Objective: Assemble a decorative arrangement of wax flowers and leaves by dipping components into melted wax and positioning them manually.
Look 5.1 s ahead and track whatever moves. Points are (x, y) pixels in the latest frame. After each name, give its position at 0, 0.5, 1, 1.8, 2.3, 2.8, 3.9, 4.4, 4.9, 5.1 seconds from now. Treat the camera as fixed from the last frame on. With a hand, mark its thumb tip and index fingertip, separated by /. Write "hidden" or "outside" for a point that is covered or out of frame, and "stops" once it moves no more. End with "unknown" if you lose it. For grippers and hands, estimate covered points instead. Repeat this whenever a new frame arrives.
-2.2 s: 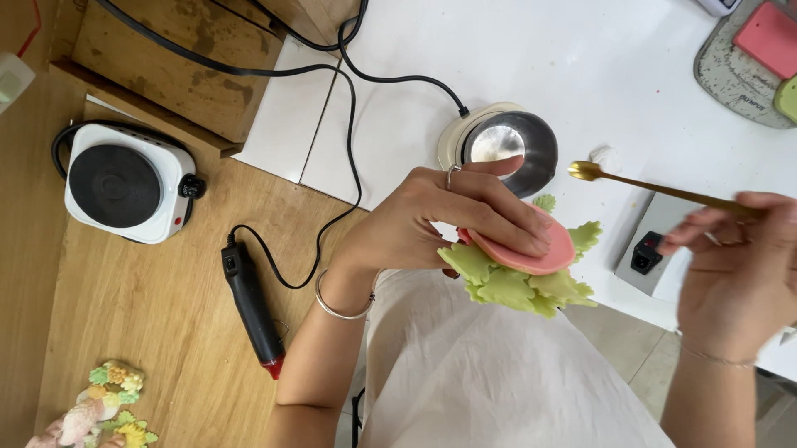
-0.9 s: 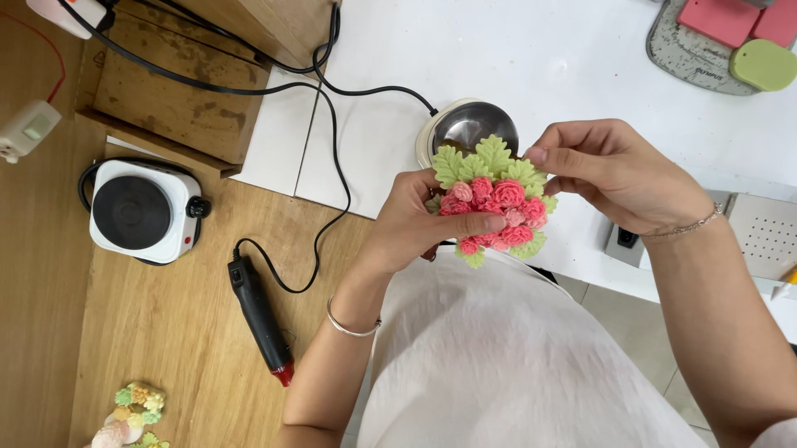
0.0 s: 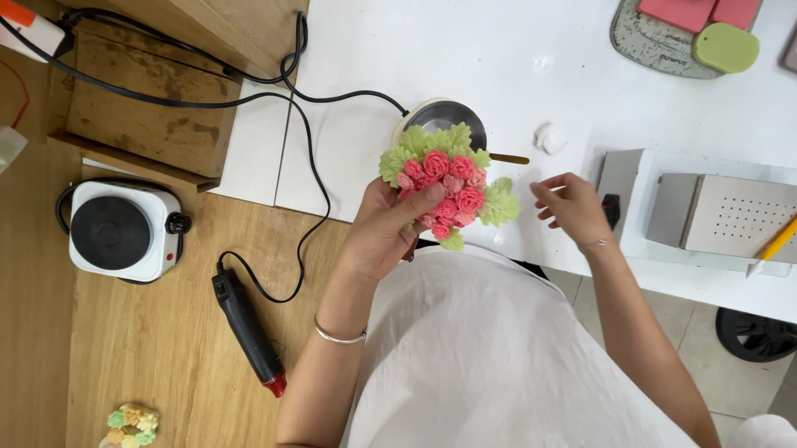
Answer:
pink wax flower arrangement with green leaves: (445, 184) (448, 204) (468, 202) (469, 204) (469, 208) (465, 209) (441, 213) (426, 214) (403, 220) (411, 231)
long gold spoon: (491, 157) (491, 157) (491, 157) (491, 157) (491, 157) (491, 157) (491, 157) (469, 152) (489, 145) (490, 151)
small green wax leaf: hidden (499, 189) (547, 207) (527, 206) (532, 209) (530, 211) (519, 204) (517, 203) stops
left hand: (436, 189)/(436, 170) (422, 211)/(451, 174) (458, 218)/(467, 184) (465, 223)/(470, 185) (463, 227)/(468, 186) (459, 228)/(464, 188) (418, 224)/(451, 189) (403, 226)/(433, 184) (388, 228)/(403, 200) (398, 236)/(410, 211)
right hand: (534, 182)/(544, 187) (493, 194)/(506, 183) (572, 200)/(562, 178) (546, 197)/(538, 184) (548, 202)/(541, 185) (537, 210)/(536, 190) (527, 199)/(533, 196) (517, 166)/(521, 158) (514, 134)/(502, 137) (524, 132)/(509, 143)

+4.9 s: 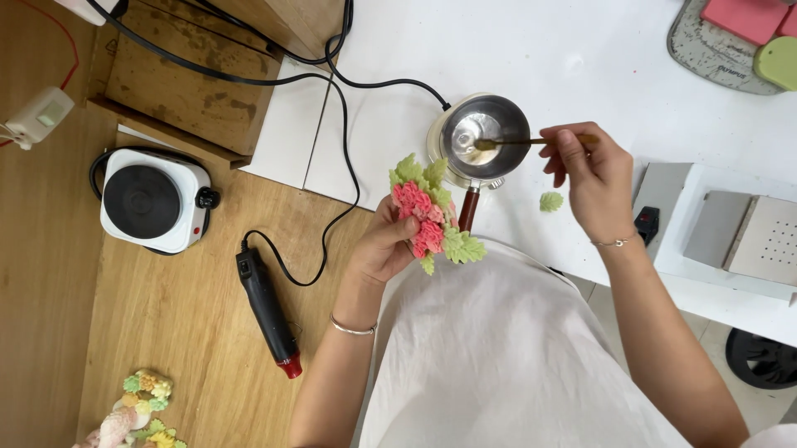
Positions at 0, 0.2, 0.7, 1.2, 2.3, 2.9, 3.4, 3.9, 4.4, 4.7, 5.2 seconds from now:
pink wax flower arrangement with green leaves: (430, 213) (436, 224) (443, 202) (458, 189) (458, 190) (460, 191) (457, 192) (461, 196) (457, 193) (464, 196) (466, 196)
long gold spoon: (536, 142) (533, 149) (551, 159) (623, 201) (630, 203) (634, 207) (642, 205) (647, 208) (652, 209) (652, 206) (661, 210)
left hand: (415, 220)/(431, 192) (424, 228)/(437, 204) (427, 211)/(449, 179) (443, 197)/(461, 167) (442, 197)/(461, 165) (445, 202)/(464, 168) (442, 202)/(464, 168) (446, 207)/(466, 171) (445, 202)/(464, 169) (451, 207)/(472, 172) (456, 207)/(472, 176)
right hand: (554, 133)/(540, 134) (564, 131)/(547, 142) (599, 144)/(574, 153) (712, 191)/(662, 203) (717, 191)/(669, 202) (715, 196)/(667, 200) (728, 198)/(678, 201) (726, 200)/(679, 195) (729, 197)/(681, 195) (719, 191)/(674, 191) (711, 198)/(671, 195)

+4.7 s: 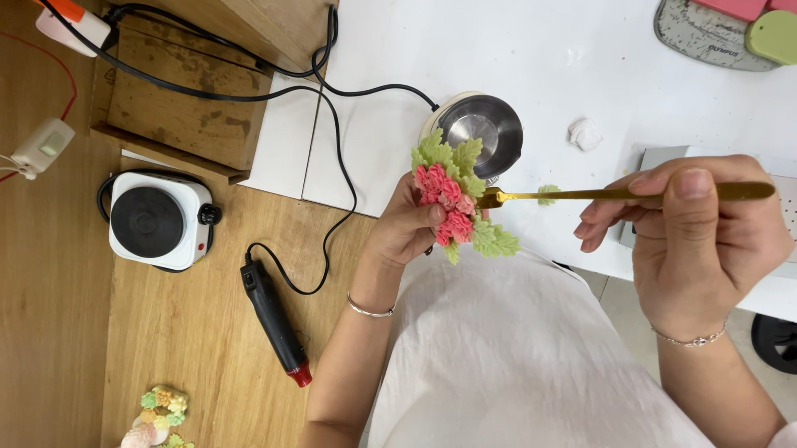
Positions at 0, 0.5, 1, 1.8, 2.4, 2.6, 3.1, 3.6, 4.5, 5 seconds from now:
pink wax flower arrangement with green leaves: (455, 197) (457, 196) (452, 196) (450, 194) (446, 194) (446, 195) (459, 198) (459, 193) (410, 199) (437, 232)
long gold spoon: (621, 194) (620, 199) (630, 198) (621, 204) (614, 208) (613, 211) (615, 212) (616, 208) (531, 139) (539, 138)
left hand: (442, 209)/(461, 172) (447, 208)/(462, 176) (441, 207)/(457, 172) (436, 203)/(452, 169) (434, 204)/(451, 167) (433, 206)/(454, 170) (445, 210)/(465, 176) (444, 208)/(460, 182) (412, 216)/(415, 178) (445, 243)/(441, 215)
right hand: (696, 174)/(655, 178) (686, 182)/(650, 182) (697, 178)/(663, 179) (680, 178)/(647, 185) (676, 183)/(644, 191) (672, 189)/(642, 194) (669, 197)/(643, 194) (667, 194)/(643, 196) (562, 113)/(547, 128) (552, 124)/(547, 132)

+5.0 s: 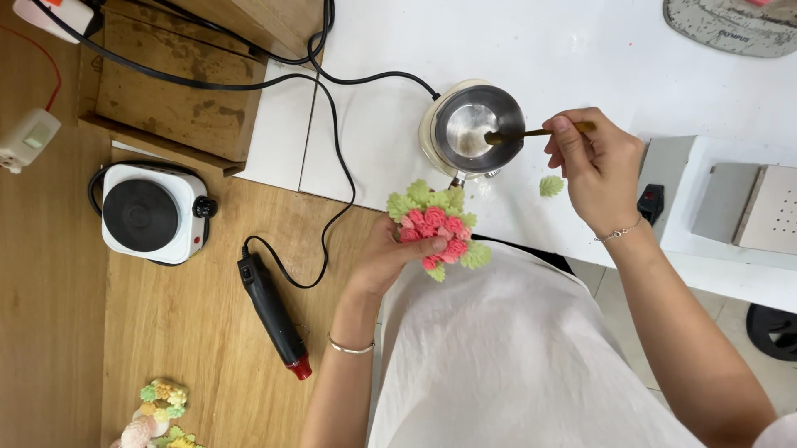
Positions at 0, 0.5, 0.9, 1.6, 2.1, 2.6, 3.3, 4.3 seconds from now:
pink wax flower arrangement with green leaves: (435, 229) (446, 230) (447, 231) (456, 232) (460, 232) (407, 215) (434, 157) (430, 155)
long gold spoon: (540, 133) (496, 126) (496, 126) (510, 126) (531, 136) (566, 123) (620, 169) (641, 164)
left hand: (443, 241)/(439, 211) (452, 240)/(450, 217) (449, 240)/(448, 215) (461, 242)/(459, 218) (470, 245)/(464, 220) (407, 225)/(414, 194) (424, 175)/(433, 137) (418, 171)/(428, 129)
right hand: (556, 119)/(549, 127) (542, 150)/(530, 155) (480, 179)/(487, 184) (550, 117)/(533, 118) (579, 110)/(557, 126) (632, 99)/(602, 115) (764, 170)/(695, 190) (755, 200)/(702, 185)

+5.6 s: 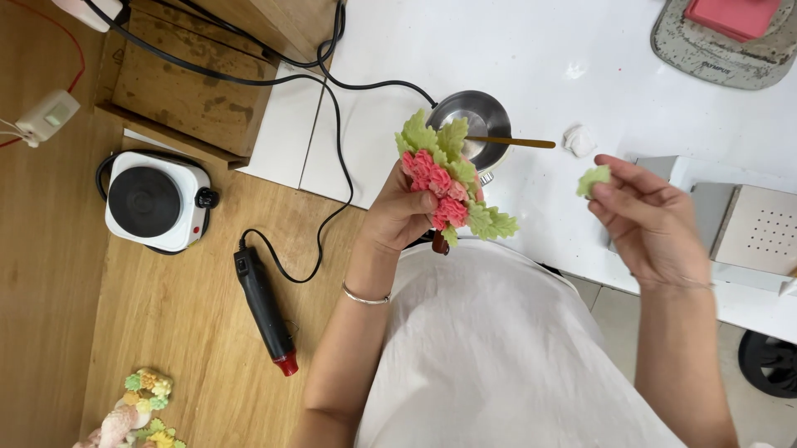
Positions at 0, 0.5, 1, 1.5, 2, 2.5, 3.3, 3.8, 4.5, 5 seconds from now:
pink wax flower arrangement with green leaves: (445, 178) (456, 180) (458, 181) (454, 182) (454, 187) (458, 180) (464, 180) (459, 191) (447, 195) (430, 202)
small green wax leaf: (593, 182) (511, 175) (507, 178) (505, 181) (495, 192) (513, 180) (524, 177) (519, 194) (646, 163) (529, 201)
left hand: (435, 198)/(452, 150) (446, 197)/(459, 163) (451, 199)/(460, 160) (441, 199)/(460, 166) (442, 202)/(457, 175) (455, 204)/(460, 169) (462, 205)/(465, 166) (453, 219)/(466, 164) (438, 235)/(466, 159) (413, 227)/(448, 183)
right hand: (597, 190)/(600, 165) (538, 169)/(528, 153) (525, 174)/(516, 157) (529, 176)/(521, 155) (514, 181)/(524, 156) (539, 170)/(549, 150) (538, 177)/(557, 161) (527, 198)/(558, 179) (662, 174)/(675, 155) (538, 196)/(543, 193)

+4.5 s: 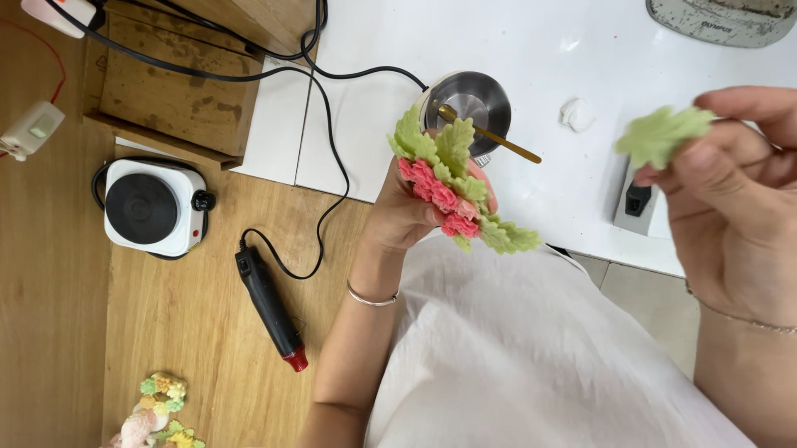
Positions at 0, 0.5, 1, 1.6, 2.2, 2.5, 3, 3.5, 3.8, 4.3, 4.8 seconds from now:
pink wax flower arrangement with green leaves: (447, 182) (430, 189) (407, 194) (409, 191) (433, 205) (459, 221) (466, 219) (443, 218) (400, 180) (415, 165) (415, 168)
long gold spoon: (489, 134) (489, 134) (488, 125) (501, 119) (525, 97) (525, 105) (533, 105) (551, 99) (570, 101) (536, 148) (531, 170)
small green wax leaf: (660, 136) (531, 182) (528, 172) stops
left hand: (440, 224)/(465, 143) (413, 217)/(447, 168) (398, 217)/(420, 177) (402, 210)/(408, 172) (438, 215)/(436, 191) (467, 227)/(465, 212) (478, 226)/(475, 208) (447, 225)/(446, 206) (401, 195)/(405, 156) (413, 187)/(415, 136) (414, 196)/(415, 143)
right hand: (675, 147)/(688, 125) (541, 176)/(546, 172) (519, 147)/(527, 136) (542, 101)/(526, 117) (562, 88)/(547, 101) (559, 94)/(545, 107) (587, 79)/(563, 103) (615, 69)/(587, 94) (669, 85)/(629, 120) (678, 159)/(627, 180) (666, 219)/(634, 203)

